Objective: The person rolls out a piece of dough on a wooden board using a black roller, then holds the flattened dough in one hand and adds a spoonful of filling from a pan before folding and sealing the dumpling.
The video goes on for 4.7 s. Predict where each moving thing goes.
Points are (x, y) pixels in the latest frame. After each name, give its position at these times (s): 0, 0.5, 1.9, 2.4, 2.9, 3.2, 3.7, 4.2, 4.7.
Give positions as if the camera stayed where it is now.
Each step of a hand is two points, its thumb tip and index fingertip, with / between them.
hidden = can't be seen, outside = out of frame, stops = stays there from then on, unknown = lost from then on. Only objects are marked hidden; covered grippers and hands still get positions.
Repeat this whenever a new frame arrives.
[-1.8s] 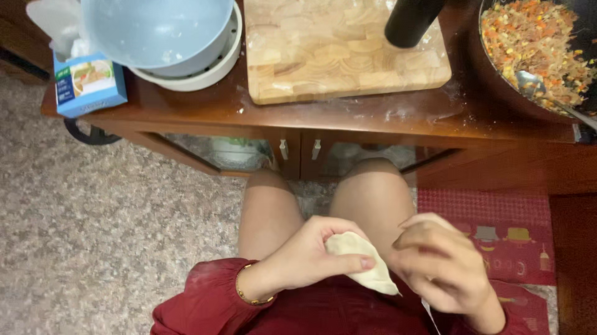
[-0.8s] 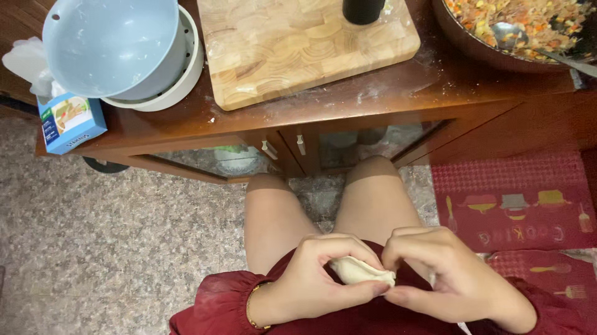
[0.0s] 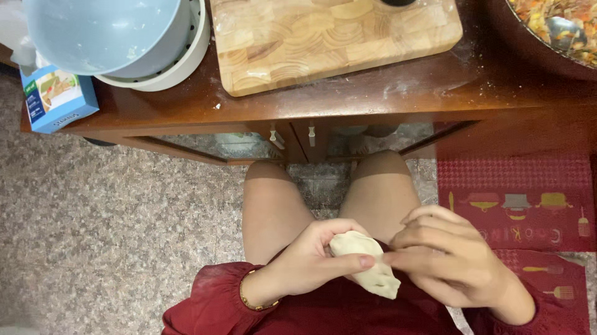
pale dough dumpling: (366, 262) (372, 265) (373, 265) (375, 266) (380, 270) (384, 264) (381, 259) (375, 254) (378, 264)
left hand: (373, 262)/(375, 253) (386, 279)/(380, 262) (377, 268)/(380, 249) (391, 281)/(384, 264) (393, 276)/(389, 271) (373, 255)/(378, 246) (375, 254)/(378, 246) (365, 240)/(371, 240) (369, 266)/(370, 239)
right hand: (407, 268)/(384, 258) (390, 265)/(400, 269) (399, 265)/(384, 262) (392, 264)/(404, 266) (393, 280)/(411, 286) (400, 263)/(416, 273) (382, 267)/(399, 257) (369, 265)/(393, 264) (375, 274)/(386, 269)

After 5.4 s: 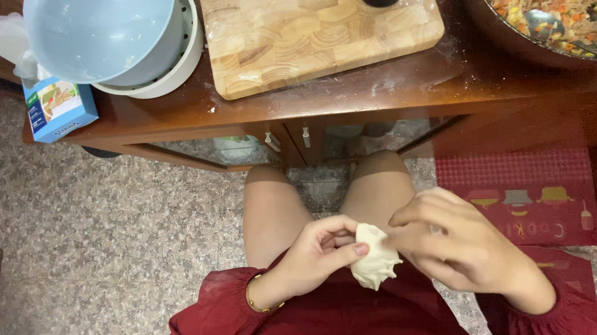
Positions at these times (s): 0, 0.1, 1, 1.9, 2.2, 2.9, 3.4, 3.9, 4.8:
pale dough dumpling: (374, 257) (377, 259) (375, 259) (377, 255) (386, 261) (386, 264) (387, 266) (393, 268) (385, 205)
left hand: (368, 251)/(370, 243) (370, 254)/(375, 244) (385, 265)/(382, 251) (371, 243)/(377, 230) (379, 262)/(383, 245) (392, 270)/(387, 254) (394, 274)/(387, 259) (391, 277)/(392, 259) (360, 214)/(367, 202)
right hand: (407, 246)/(386, 241) (405, 256)/(384, 247) (383, 261)/(395, 256) (388, 249)/(405, 255) (423, 247)/(410, 249) (391, 253)/(397, 257) (386, 264)/(412, 264) (386, 256)/(407, 260) (413, 217)/(404, 219)

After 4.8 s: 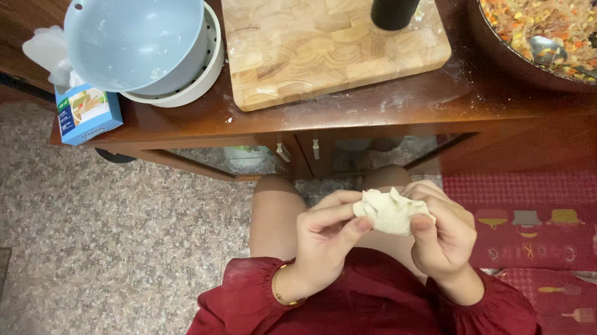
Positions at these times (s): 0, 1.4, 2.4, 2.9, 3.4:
pale dough dumpling: (392, 212) (380, 214) (403, 278) (393, 274) (383, 220)
left hand: (368, 220)/(374, 209) (372, 226)/(379, 203) (387, 285)/(396, 284) (396, 283)/(399, 262) (387, 225)/(386, 215)
right hand: (419, 223)/(410, 227) (419, 247)/(399, 220) (416, 301)/(415, 283) (410, 284)/(413, 277) (392, 229)/(401, 220)

